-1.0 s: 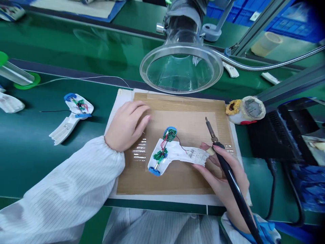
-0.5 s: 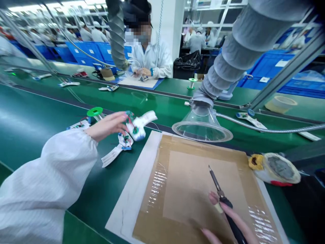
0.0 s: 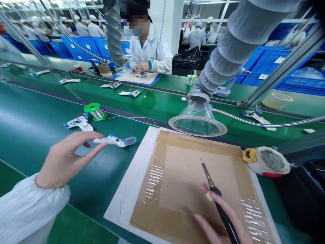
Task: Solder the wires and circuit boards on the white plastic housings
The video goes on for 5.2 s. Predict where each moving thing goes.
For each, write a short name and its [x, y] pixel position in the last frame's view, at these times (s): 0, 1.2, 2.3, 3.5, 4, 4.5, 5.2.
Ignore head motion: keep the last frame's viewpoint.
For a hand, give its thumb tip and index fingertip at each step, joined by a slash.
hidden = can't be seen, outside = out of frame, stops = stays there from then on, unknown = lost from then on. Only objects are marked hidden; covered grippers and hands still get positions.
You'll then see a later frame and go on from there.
black soldering iron: [217, 200] [248, 219] [239, 224] [238, 192] [211, 161] [218, 185] [216, 200]
white plastic housing with circuit boards: [115, 141] [182, 185] [184, 183] [178, 183] [178, 183] [177, 184] [181, 184]
white plastic housing with circuit boards: [111, 86] [111, 86] [111, 86] [111, 86] [157, 92] [113, 137] [112, 144]
thin solder wire: [129, 119] [139, 124] [141, 125] [142, 124] [135, 121] [129, 118] [129, 118]
left hand: [108, 148]/[106, 141] [181, 175]/[185, 180] [186, 174]/[188, 178] [147, 118]/[141, 120] [163, 98]/[161, 92] [117, 143]/[110, 139] [186, 173]/[187, 179]
right hand: [199, 211]/[205, 191] [242, 214]/[228, 200] [233, 216]/[219, 208] [237, 204]/[233, 190] [202, 149]/[208, 137] [205, 195]/[210, 179] [200, 189]/[199, 176]

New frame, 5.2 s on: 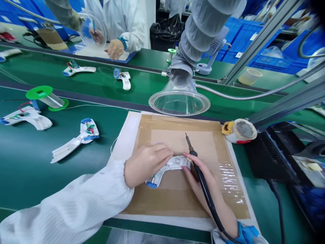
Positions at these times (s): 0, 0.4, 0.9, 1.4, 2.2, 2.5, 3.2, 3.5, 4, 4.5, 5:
black soldering iron: [199, 173] [219, 179] [215, 186] [221, 175] [202, 175] [221, 185] [224, 179] [202, 175] [212, 183] [197, 185] [198, 186]
white plastic housing with circuit boards: [167, 166] [171, 161] [171, 162] [170, 161] [175, 160] [173, 160] [172, 160] [172, 160] [174, 167] [119, 159] [130, 94]
left hand: [171, 155]/[172, 160] [169, 157]/[170, 163] [172, 158]/[172, 164] [172, 158]/[172, 164] [170, 155]/[172, 162] [171, 156]/[172, 163] [171, 157]/[172, 164] [171, 157]/[172, 163] [181, 160]/[179, 167] [127, 132]/[119, 138] [74, 146]/[72, 139]
right hand: [185, 166]/[184, 155] [205, 173]/[201, 163] [207, 179]/[199, 177] [215, 175]/[209, 162] [187, 167]/[186, 155] [210, 179]/[201, 171] [213, 175]/[204, 166] [184, 170]/[186, 154] [186, 180]/[195, 164] [174, 189]/[179, 171] [179, 186]/[185, 168]

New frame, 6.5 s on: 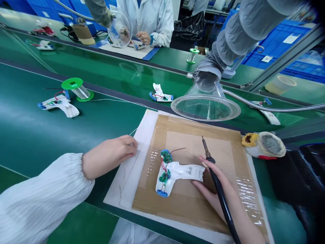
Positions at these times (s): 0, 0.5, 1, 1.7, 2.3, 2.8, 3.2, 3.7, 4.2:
black soldering iron: [215, 178] [252, 206] [237, 210] [238, 213] [238, 211] [233, 206] [242, 207] [215, 187] [240, 196]
white plastic housing with circuit boards: [177, 172] [180, 174] [183, 172] [184, 172] [184, 171] [183, 171] [180, 169] [182, 169] [184, 170]
thin solder wire: [124, 102] [132, 108] [133, 111] [137, 112] [138, 114] [141, 116] [144, 99] [150, 101] [150, 101]
left hand: [136, 150]/[137, 157] [186, 164]/[187, 167] [187, 167]/[184, 170] [185, 165]/[185, 169] [187, 164]/[185, 167] [188, 164]/[187, 168] [167, 128]/[169, 129] [189, 155]/[191, 161] [183, 164]/[183, 171]
right hand: [196, 178]/[201, 160] [244, 198]/[231, 188] [221, 197]/[215, 192] [227, 203]/[218, 199] [226, 199]/[222, 198] [220, 193]/[217, 193] [230, 201]/[221, 189] [200, 175]/[198, 161] [228, 192]/[222, 178]

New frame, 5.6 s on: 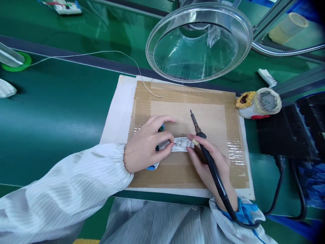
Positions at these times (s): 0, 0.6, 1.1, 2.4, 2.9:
black soldering iron: [207, 156] [204, 158] [226, 173] [206, 154] [207, 151]
right hand: [189, 147]/[190, 135] [188, 147]/[187, 136] [219, 167]/[206, 158] [183, 148]/[188, 135] [182, 146]/[194, 129]

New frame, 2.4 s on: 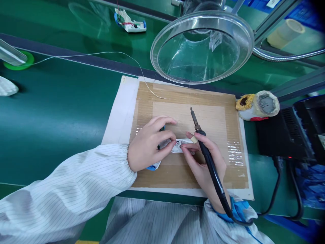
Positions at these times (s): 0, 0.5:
right hand: [184, 148]/[190, 135] [184, 146]/[196, 129]

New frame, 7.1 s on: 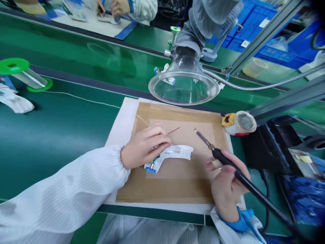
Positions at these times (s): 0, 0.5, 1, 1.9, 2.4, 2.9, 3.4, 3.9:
black soldering iron: [231, 168] [217, 178] [215, 177] [216, 172] [223, 175] [200, 165] [221, 180] [214, 180]
thin solder wire: [102, 103] [109, 107] [110, 108] [110, 107] [112, 93] [107, 93] stops
left hand: [167, 141]/[168, 145] [167, 147]/[168, 150] [168, 147]/[169, 151] [170, 144]/[171, 146] [160, 117]/[162, 120] [177, 139]/[177, 146] [171, 148]/[171, 153] [171, 148]/[171, 153]
right hand: [223, 165]/[215, 153] [210, 172]/[201, 168] [207, 170]/[198, 167] [209, 165]/[200, 163] [215, 173]/[206, 161] [187, 156]/[185, 144] [216, 177]/[204, 167] [207, 174]/[198, 169]

